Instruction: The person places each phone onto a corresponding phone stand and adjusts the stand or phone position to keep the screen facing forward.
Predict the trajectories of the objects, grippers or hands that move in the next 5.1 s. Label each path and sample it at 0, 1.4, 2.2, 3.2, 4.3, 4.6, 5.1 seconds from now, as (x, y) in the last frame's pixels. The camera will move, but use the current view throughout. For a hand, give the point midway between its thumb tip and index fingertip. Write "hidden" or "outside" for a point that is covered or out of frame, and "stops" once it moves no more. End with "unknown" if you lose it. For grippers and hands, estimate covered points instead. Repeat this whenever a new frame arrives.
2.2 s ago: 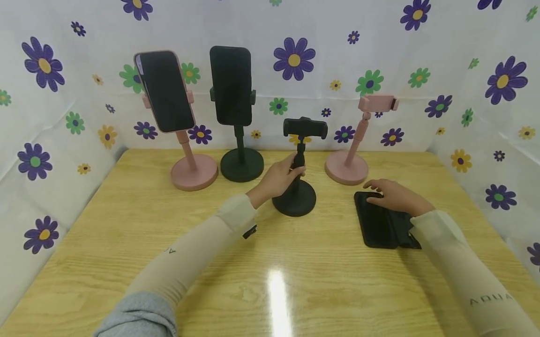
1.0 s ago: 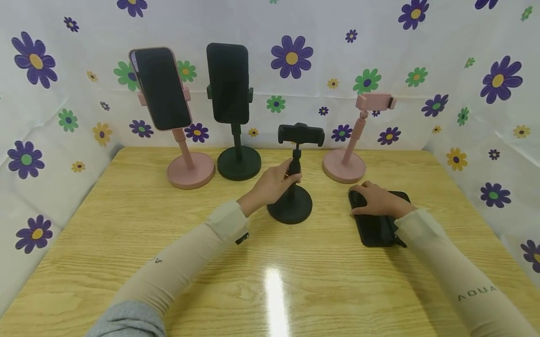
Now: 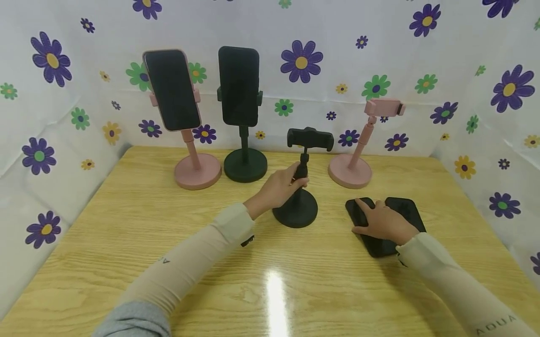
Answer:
black smartphone: (370, 227) (358, 225) (350, 228) (353, 225) (353, 222) (353, 220) (359, 210)
right hand: (340, 211) (345, 229) (337, 229) (339, 215) (326, 203) (329, 198) (338, 192)

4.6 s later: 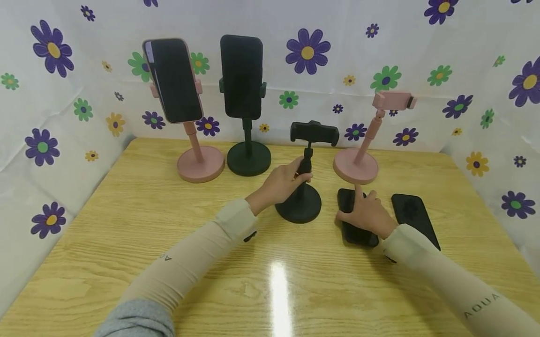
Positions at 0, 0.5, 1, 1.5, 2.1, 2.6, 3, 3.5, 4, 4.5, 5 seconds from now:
black smartphone: (358, 217) (364, 207) (363, 211) (353, 216) (350, 213) (350, 212) (353, 211) (352, 205) (357, 191) (360, 187) (361, 188)
right hand: (334, 194) (343, 189) (336, 200) (333, 217) (334, 204) (324, 195) (324, 194) (330, 182) (340, 170) (344, 166) (348, 169)

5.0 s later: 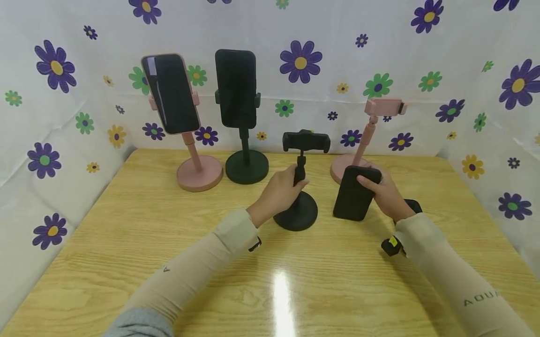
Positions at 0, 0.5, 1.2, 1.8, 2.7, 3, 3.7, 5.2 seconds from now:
black smartphone: (356, 193) (356, 192) (375, 135) (328, 93) (304, 107) (304, 104) (320, 119) (304, 119)
left hand: (295, 175) (300, 175) (300, 173) (300, 173) (296, 161) (300, 162) (293, 166) (295, 171)
right hand: (344, 174) (344, 172) (368, 104) (325, 59) (293, 72) (296, 69) (313, 86) (294, 83)

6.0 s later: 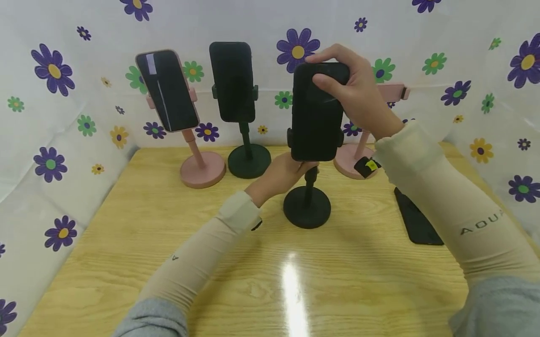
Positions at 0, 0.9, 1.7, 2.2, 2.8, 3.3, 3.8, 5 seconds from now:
black smartphone: (319, 111) (318, 113) (314, 128) (316, 122) (318, 127) (315, 122) (317, 125) (311, 116)
left hand: (305, 165) (303, 167) (299, 167) (302, 168) (307, 183) (305, 184) (306, 182) (304, 168)
right hand: (298, 76) (302, 80) (294, 96) (295, 85) (300, 91) (296, 88) (301, 94) (298, 98)

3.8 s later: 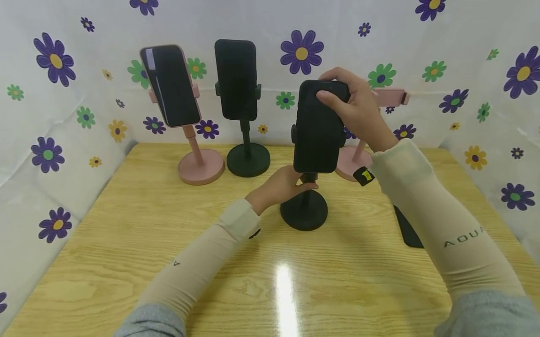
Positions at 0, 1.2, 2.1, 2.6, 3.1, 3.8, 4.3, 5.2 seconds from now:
black phone stand: (309, 181) (307, 172) (299, 143) (298, 139) stops
black smartphone: (320, 126) (314, 117) (302, 92) (300, 88) stops
pink phone stand: (367, 134) (367, 134) (367, 134) (367, 134) (367, 134) (367, 134) (367, 134) (371, 146)
left hand: (305, 183) (304, 168) (295, 145) (294, 139) (287, 149) (322, 167) (342, 168) (342, 182)
right hand: (305, 95) (301, 99) (290, 76) (290, 71) (306, 81) (373, 106) (387, 137) (391, 182)

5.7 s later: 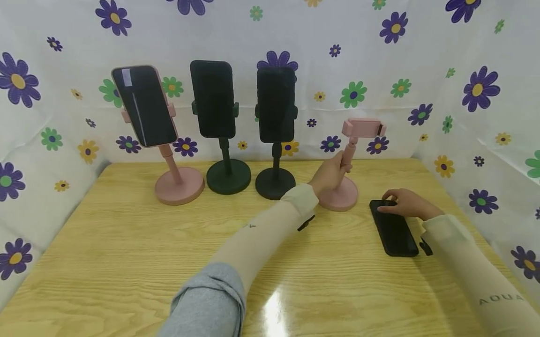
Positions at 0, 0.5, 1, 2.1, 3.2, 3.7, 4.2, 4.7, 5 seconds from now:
pink phone stand: (347, 162) (341, 175) (332, 184) (301, 198) (294, 199) stops
black smartphone: (393, 227) (394, 227) (393, 226) (389, 225) (377, 216) (372, 216) (376, 166) (380, 122) (369, 98)
left hand: (337, 164) (333, 173) (325, 181) (298, 199) (293, 194) (294, 181) (291, 184) (293, 189) (290, 189)
right hand: (365, 203) (362, 206) (361, 205) (366, 223) (354, 207) (348, 208) (359, 157) (366, 111) (356, 91)

